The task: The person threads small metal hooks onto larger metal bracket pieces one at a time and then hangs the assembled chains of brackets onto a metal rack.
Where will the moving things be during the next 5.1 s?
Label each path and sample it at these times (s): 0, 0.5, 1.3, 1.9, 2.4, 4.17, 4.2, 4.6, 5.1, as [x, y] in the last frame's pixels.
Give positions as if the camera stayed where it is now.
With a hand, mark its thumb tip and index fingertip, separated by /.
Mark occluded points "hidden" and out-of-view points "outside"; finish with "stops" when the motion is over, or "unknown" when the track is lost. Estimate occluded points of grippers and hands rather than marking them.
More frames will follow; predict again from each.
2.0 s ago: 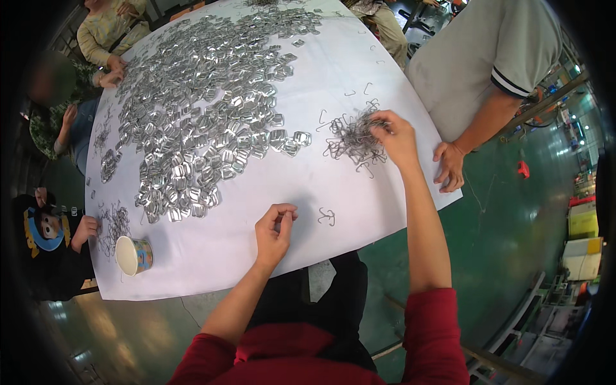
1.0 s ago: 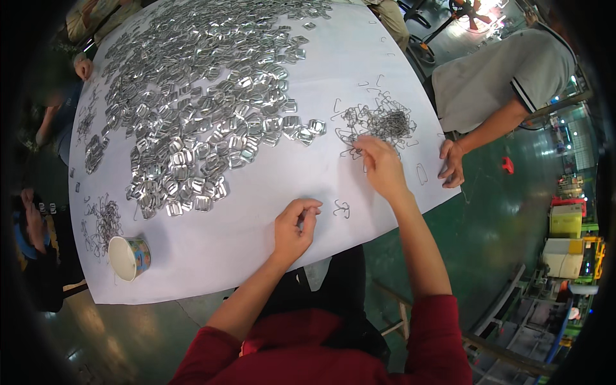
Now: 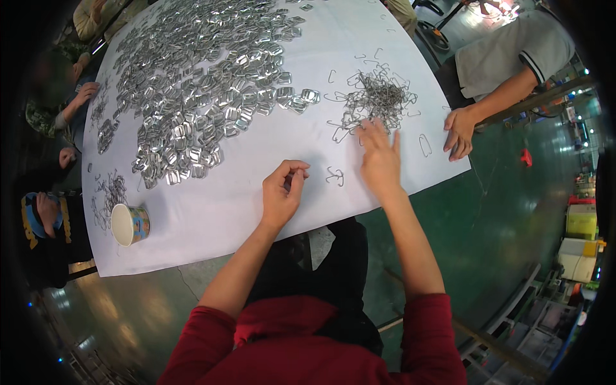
square metal bracket: [311, 96] [311, 96] [311, 96] [311, 96] [311, 96] hidden hidden [293, 140] [291, 142]
small wire hook: hidden hidden hidden hidden [324, 168] [369, 146] [368, 145] [349, 159] [337, 168]
left hand: [299, 171]/[304, 168] [302, 170]/[308, 167] [282, 167]/[284, 155] [282, 166]/[286, 156] [284, 167]/[290, 159] [306, 111]/[310, 97] [308, 108]/[311, 93] [283, 155]/[287, 137] [280, 153]/[279, 143]
right hand: [369, 152]/[359, 135] [355, 143]/[342, 133] [347, 163]/[350, 159] [337, 161]/[336, 160] [340, 163]/[341, 158] [370, 143]/[366, 149] [369, 144]/[365, 149] [354, 163]/[350, 164] [341, 177]/[336, 173]

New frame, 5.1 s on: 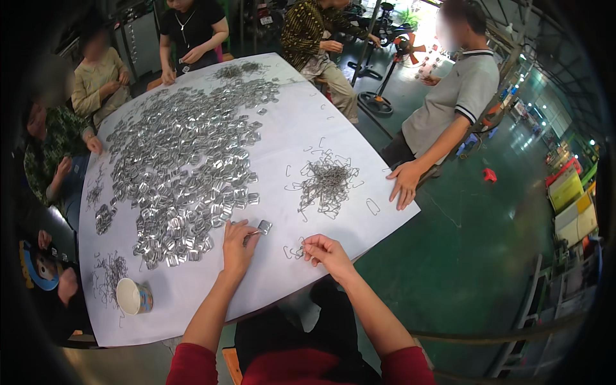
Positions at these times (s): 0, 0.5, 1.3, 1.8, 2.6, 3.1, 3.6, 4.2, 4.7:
chain of metal brackets and hooks: [248, 236] [269, 258] [273, 254] [282, 245] [281, 250] [271, 236] [255, 233] [273, 235] [273, 239]
square metal bracket: [265, 227] [265, 227] [265, 227] [265, 227] [283, 229] [271, 227] [254, 228] [273, 232] hidden
small wire hook: [302, 242] [272, 253] [277, 249] [288, 242] [286, 240] hidden hidden hidden hidden
left hand: [257, 237]/[255, 230] [271, 261]/[265, 240] [271, 261]/[242, 223] [264, 247]/[246, 217] [278, 231]/[275, 226] [264, 229]/[261, 225] [248, 232]/[245, 229] [268, 236]/[264, 232] [249, 225]/[249, 222]
right hand: [307, 248]/[303, 246] [275, 253]/[274, 253] [279, 250]/[277, 251] [291, 243]/[289, 242] [286, 243]/[285, 243] [287, 237]/[288, 234] [322, 213]/[326, 208] [291, 225]/[293, 224] [279, 230]/[284, 227]

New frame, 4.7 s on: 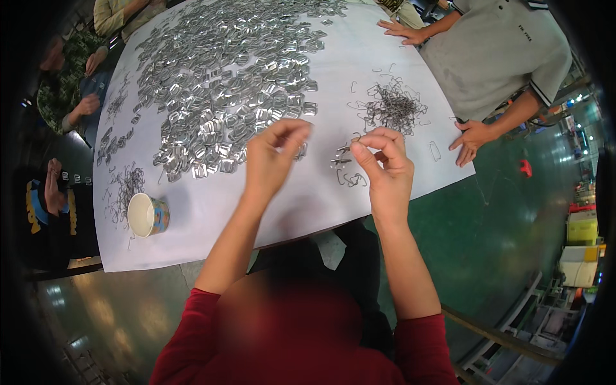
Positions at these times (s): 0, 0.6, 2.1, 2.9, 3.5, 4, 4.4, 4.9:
chain of metal brackets and hooks: [342, 158] [328, 162] [328, 145] [353, 164] [381, 249] [370, 235] [368, 231] [366, 231]
square metal bracket: hidden [311, 137] [330, 140] hidden hidden hidden hidden hidden
small wire hook: [354, 139] [340, 145] hidden hidden hidden hidden hidden hidden
left hand: [309, 135]/[309, 131] [306, 143]/[305, 137] [316, 142]/[315, 139] [337, 165]/[339, 160] [369, 250]/[375, 245] [362, 238]/[367, 233] [359, 234]/[364, 228] [356, 233]/[360, 228]
right hand: [352, 148]/[358, 145] [340, 155]/[344, 151] [359, 356]/[356, 357] [355, 352]/[355, 350] [423, 295]/[426, 296] [352, 139]/[357, 123] [353, 110]/[355, 107] [431, 148]/[434, 145]

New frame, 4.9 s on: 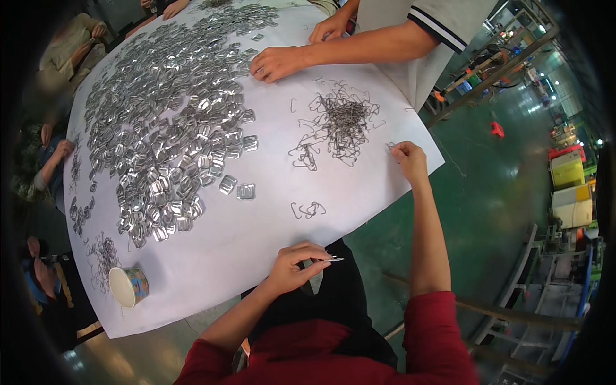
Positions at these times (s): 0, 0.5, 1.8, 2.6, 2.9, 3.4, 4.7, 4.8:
chain of metal brackets and hooks: [334, 259] [334, 256] [343, 255] [342, 265] [332, 264] [335, 248] [346, 270] [345, 269]
square metal bracket: [246, 192] [246, 192] [246, 192] [244, 182] [333, 236] [337, 242] hidden hidden
left hand: [324, 263]/[327, 257] [326, 261]/[329, 255] [335, 259]/[333, 251] [247, 192]/[245, 181] [324, 241]/[326, 227] [332, 250]/[336, 237] [338, 274]/[347, 260] [339, 274]/[347, 258]
right hand: [390, 148]/[394, 144] [305, 118]/[307, 114] [354, 258]/[355, 256] [357, 260]/[359, 256] [345, 260]/[348, 255] [343, 252]/[344, 242] [356, 270]/[355, 265] [353, 270]/[353, 265]

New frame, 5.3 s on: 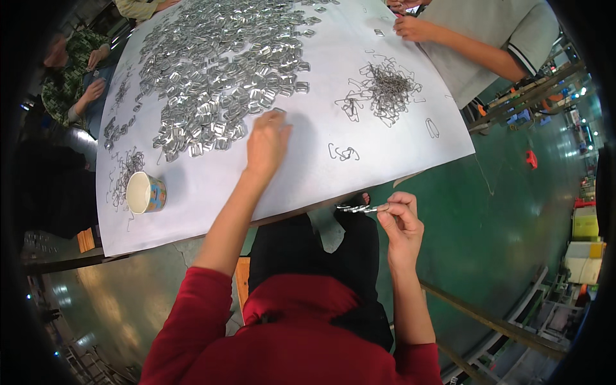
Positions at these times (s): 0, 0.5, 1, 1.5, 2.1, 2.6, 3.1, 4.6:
chain of metal brackets and hooks: [358, 208] [357, 212] [374, 201] [371, 211] [367, 213] stops
square metal bracket: [278, 113] [351, 153] [384, 193] hidden hidden hidden hidden hidden
left hand: [296, 129]/[292, 117] [339, 154]/[343, 145] [367, 200]/[373, 190] [359, 213]/[367, 206] [358, 215]/[366, 209] [359, 217]/[367, 210] [359, 216]/[365, 208] [243, 109]/[236, 104]
right hand: [378, 215]/[382, 210] [367, 212]/[369, 208] [365, 213]/[369, 205] [359, 118]/[360, 113] [357, 116]/[360, 115] [359, 113]/[361, 112] [365, 126]/[366, 126] [383, 217]/[388, 216]

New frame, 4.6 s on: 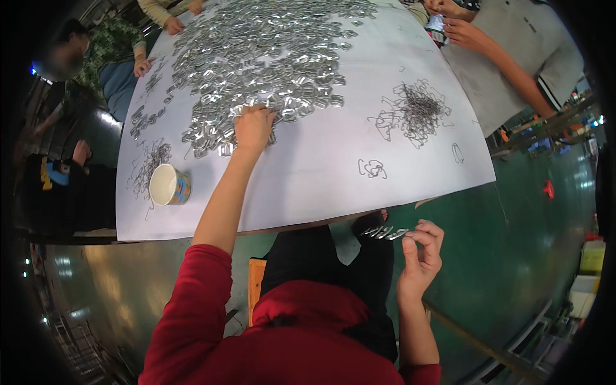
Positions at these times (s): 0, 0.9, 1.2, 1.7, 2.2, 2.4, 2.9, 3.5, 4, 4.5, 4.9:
chain of metal brackets and hooks: [386, 233] [383, 231] [386, 224] [393, 223] [388, 236] [393, 235] [399, 228] [392, 236] [386, 229] [391, 221] [396, 218]
square metal bracket: hidden [389, 204] [396, 211] [393, 223] [388, 236] [393, 235] [399, 228] hidden hidden hidden hidden
square metal bracket: hidden hidden hidden hidden hidden hidden hidden hidden [327, 143] [402, 209] [397, 218]
small wire hook: hidden hidden hidden hidden [402, 140] [405, 155] [410, 231] hidden hidden hidden hidden
left hand: [275, 115]/[268, 109] [388, 204]/[391, 195] [395, 214]/[396, 203] [392, 229]/[396, 217] [382, 240]/[389, 228] [382, 239]/[391, 231] [392, 232]/[395, 222] [307, 144]/[302, 132] [317, 140]/[318, 134] [391, 212]/[393, 204] [385, 219]/[389, 212]
right hand: [403, 238]/[408, 237] [391, 234]/[396, 232] [388, 228]/[394, 224] [414, 146]/[418, 144] [405, 147]/[410, 144] [406, 163]/[406, 164] [412, 237]/[412, 235] [414, 240]/[415, 236] [406, 234]/[408, 232] [393, 226]/[396, 223] [387, 230]/[391, 223]

